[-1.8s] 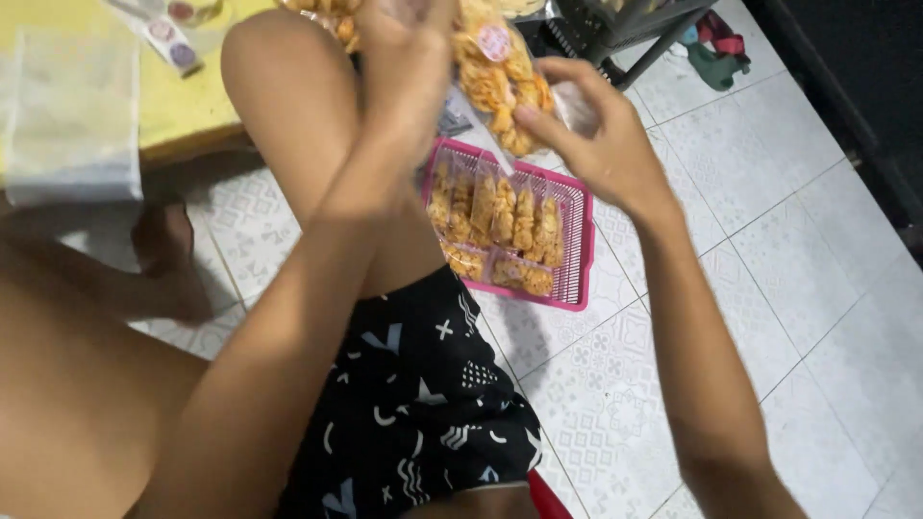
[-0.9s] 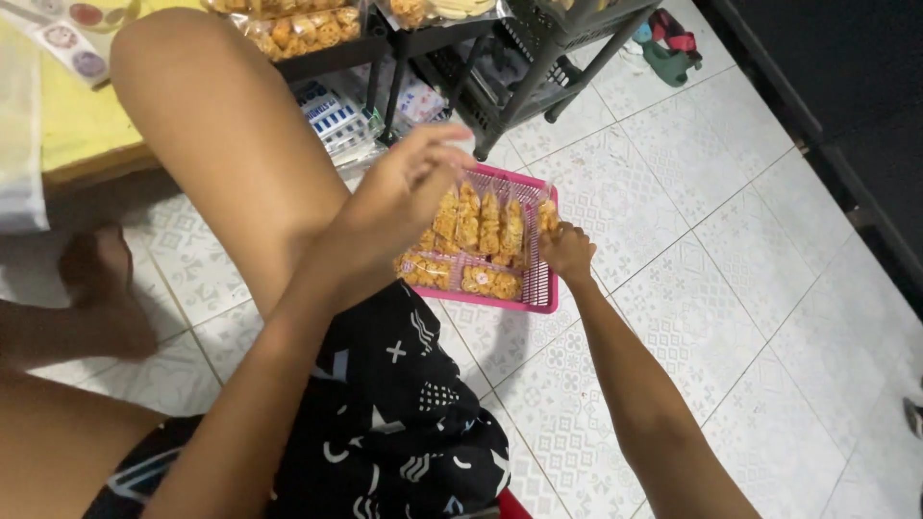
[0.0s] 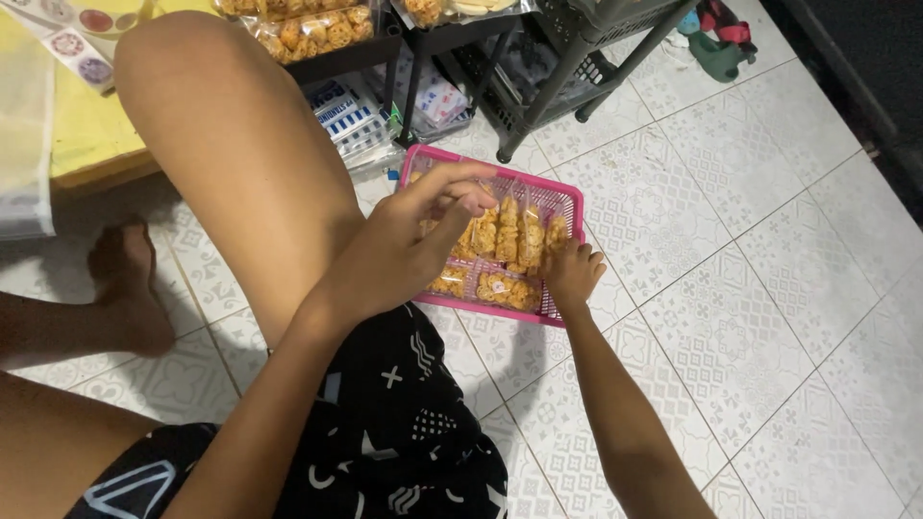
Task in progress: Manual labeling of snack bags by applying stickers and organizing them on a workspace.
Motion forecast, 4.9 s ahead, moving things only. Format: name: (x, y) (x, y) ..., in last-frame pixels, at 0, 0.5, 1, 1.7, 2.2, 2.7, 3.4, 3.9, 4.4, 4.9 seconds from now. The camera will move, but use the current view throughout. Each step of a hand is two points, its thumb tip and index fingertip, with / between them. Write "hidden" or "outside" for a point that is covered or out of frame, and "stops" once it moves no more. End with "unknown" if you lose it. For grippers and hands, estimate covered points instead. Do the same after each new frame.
crumpled white tissue: hidden hidden hidden hidden (502, 214) outside outside outside outside (52, 61)
left hand: (474, 199)/(496, 175) (478, 210)/(502, 194) (471, 212)/(496, 193) (444, 205)/(481, 181) outside/(154, 32) outside outside outside outside outside
right hand: (547, 256)/(574, 241) (529, 270)/(565, 238) (561, 256)/(569, 247) (518, 290)/(527, 286) (487, 222)/(516, 178) outside outside outside outside (48, 36)/outside

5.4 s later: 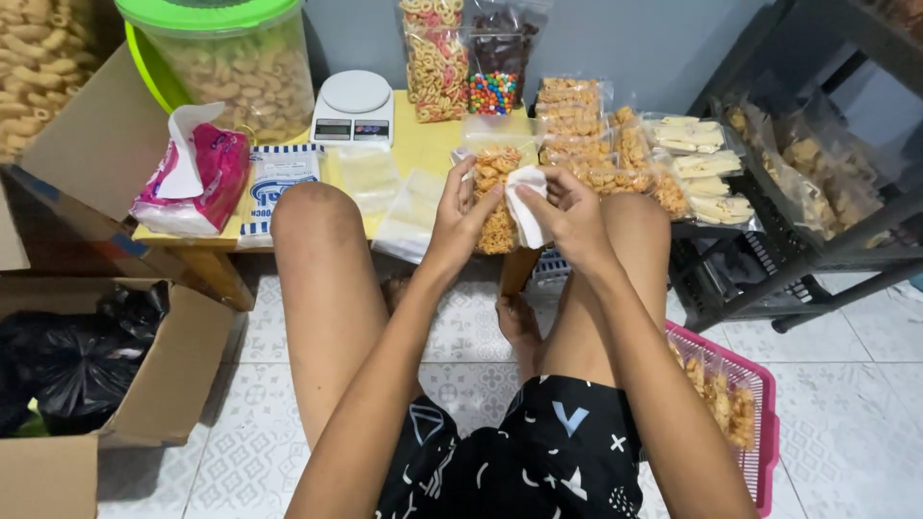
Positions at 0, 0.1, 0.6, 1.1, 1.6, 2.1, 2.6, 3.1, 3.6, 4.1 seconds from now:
clear bag of orange snacks: (495, 195) (499, 196) (513, 204) (514, 205) (491, 187) (490, 182) (498, 188) (501, 195) (508, 213) (507, 209)
crumpled white tissue: (526, 202) (528, 204) (543, 188) (550, 193) (526, 207) (523, 212) (518, 215) (526, 203) stops
left hand: (501, 187)/(474, 154) (506, 188)/(478, 153) (506, 184)/(510, 155) (527, 204)/(500, 178) (499, 175)/(485, 164) (492, 171)/(479, 156) (495, 178)/(481, 163) (509, 178)/(491, 165) (507, 184)/(511, 173) (515, 174)/(514, 167)
right hand: (518, 188)/(524, 168) (513, 187)/(525, 174) (535, 160)/(548, 163) (539, 169)/(547, 172) (513, 189)/(525, 184) (510, 195)/(521, 183) (506, 196)/(519, 171) (519, 180)/(525, 171) (530, 175)/(531, 183) (530, 177)/(535, 185)

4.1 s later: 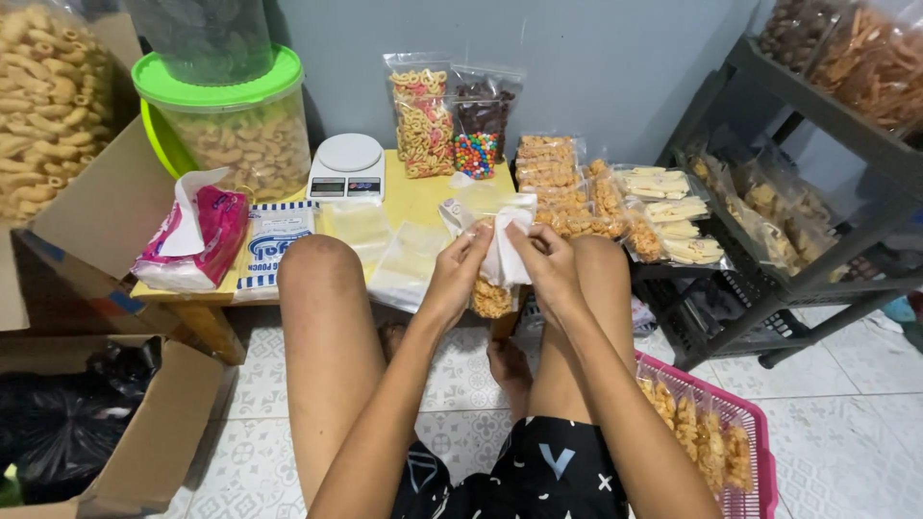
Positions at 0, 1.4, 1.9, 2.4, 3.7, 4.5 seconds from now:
clear bag of orange snacks: (490, 257) (492, 259) (486, 261) (410, 229) (406, 252) (429, 269)
crumpled white tissue: (508, 245) (505, 249) (503, 255) (462, 259) hidden (391, 248)
strip of round stickers: (453, 215) (453, 215) (453, 215) (453, 215) (433, 209) (444, 190)
left hand: (492, 225)/(493, 219) (480, 228)/(483, 221) (480, 225)/(480, 216) (376, 217)/(374, 208) (371, 242)/(340, 212) (415, 253)/(410, 225)
right hand: (507, 228)/(512, 234) (499, 230)/(508, 237) (503, 227)/(502, 236) (463, 249)/(467, 256) (485, 210)/(486, 211) (511, 150)/(504, 137)

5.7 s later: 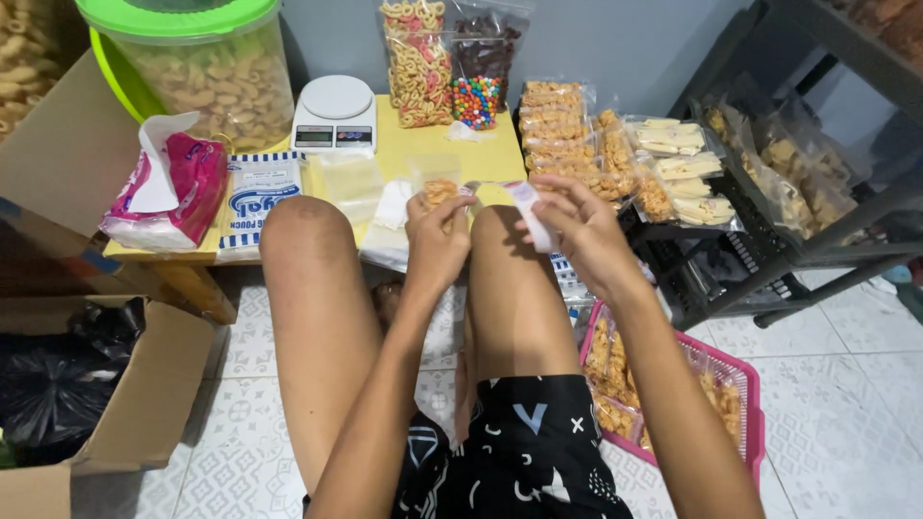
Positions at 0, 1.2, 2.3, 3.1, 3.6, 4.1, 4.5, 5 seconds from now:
clear bag of orange snacks: (440, 202) (454, 219) (428, 216) (426, 219) (425, 221) (436, 222) (460, 220) (474, 230)
strip of round stickers: (519, 202) (485, 216) (471, 224) (460, 199) (478, 189) (483, 183) (516, 193) (516, 193)
round pink sticker: hidden hidden hidden hidden (484, 212) (540, 211) (513, 206) (486, 222)
left hand: (462, 212)/(474, 201) (484, 210)/(486, 208) (456, 207)/(455, 204) (358, 260)/(424, 168) (455, 207)/(458, 201) (451, 201)/(461, 188) (468, 208)/(405, 149) (469, 227)/(449, 144)
right hand: (533, 211)/(533, 178) (496, 220)/(496, 206) (488, 241)/(486, 233) (404, 272)/(422, 193) (489, 258)/(491, 211) (555, 262)/(545, 210) (526, 227)/(521, 206) (506, 221)/(499, 219)

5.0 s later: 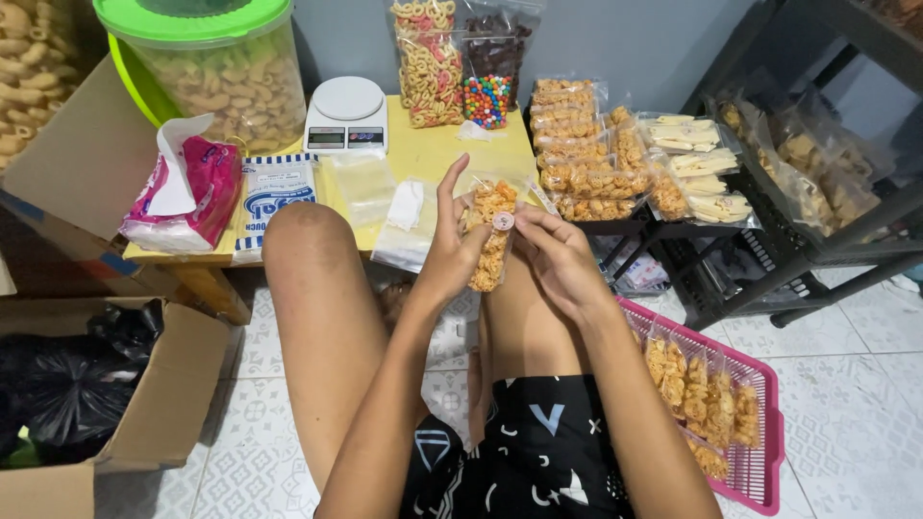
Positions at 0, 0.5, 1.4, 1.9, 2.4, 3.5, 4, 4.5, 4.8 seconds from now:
clear bag of orange snacks: (490, 231) (495, 232) (497, 233) (501, 235) (506, 235) (413, 188) (393, 197) (406, 207) (450, 214)
crumpled white tissue: (407, 205) (407, 205) (407, 205) (407, 205) (407, 205) hidden (439, 215) (471, 152) (476, 195)
round pink sticker: (502, 222) (501, 220) (503, 219) (506, 223) (510, 222) (396, 177) (376, 188) (412, 194) hidden
left hand: (486, 227)/(466, 144) (493, 227)/(472, 142) (501, 221)/(474, 147) (499, 221)/(476, 150) (503, 211)/(480, 148) (388, 168)/(328, 153) (362, 170)/(285, 163) (407, 184)/(310, 152) (454, 184)/(434, 147)
right hand: (522, 222)/(514, 219) (512, 218)/(509, 214) (519, 216)/(517, 212) (513, 209)/(542, 195) (513, 211)/(545, 197) (510, 250)/(506, 246) (411, 237)/(415, 216) (486, 174)/(490, 160) (463, 221)/(479, 178)

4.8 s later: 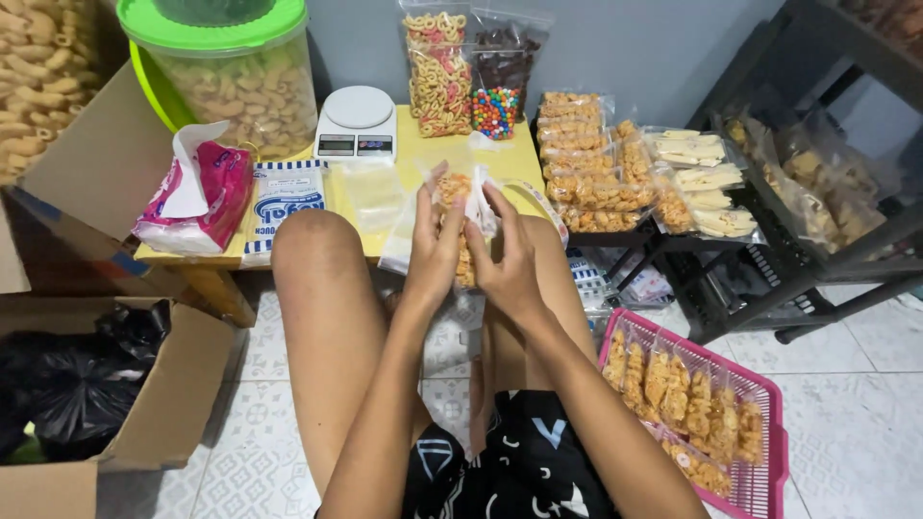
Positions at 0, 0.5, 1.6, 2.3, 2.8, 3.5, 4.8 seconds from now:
clear bag of orange snacks: (456, 221) (463, 218) (474, 218) (471, 251) (473, 255) (436, 223) (452, 208)
crumpled white tissue: (482, 202) (484, 200) (483, 245) (487, 225) (488, 223) (466, 280) (463, 206)
left hand: (461, 191)/(441, 155) (468, 192)/(463, 163) (458, 184)/(463, 154) (466, 187)/(472, 167) (463, 192)/(472, 170) (400, 193)/(408, 173) (446, 199)/(455, 172)
right hand: (468, 227)/(485, 186) (472, 220)/(466, 189) (474, 266)/(468, 231) (484, 248)/(475, 208) (484, 250)/(476, 208) (463, 312)/(451, 272) (460, 234)/(451, 185)

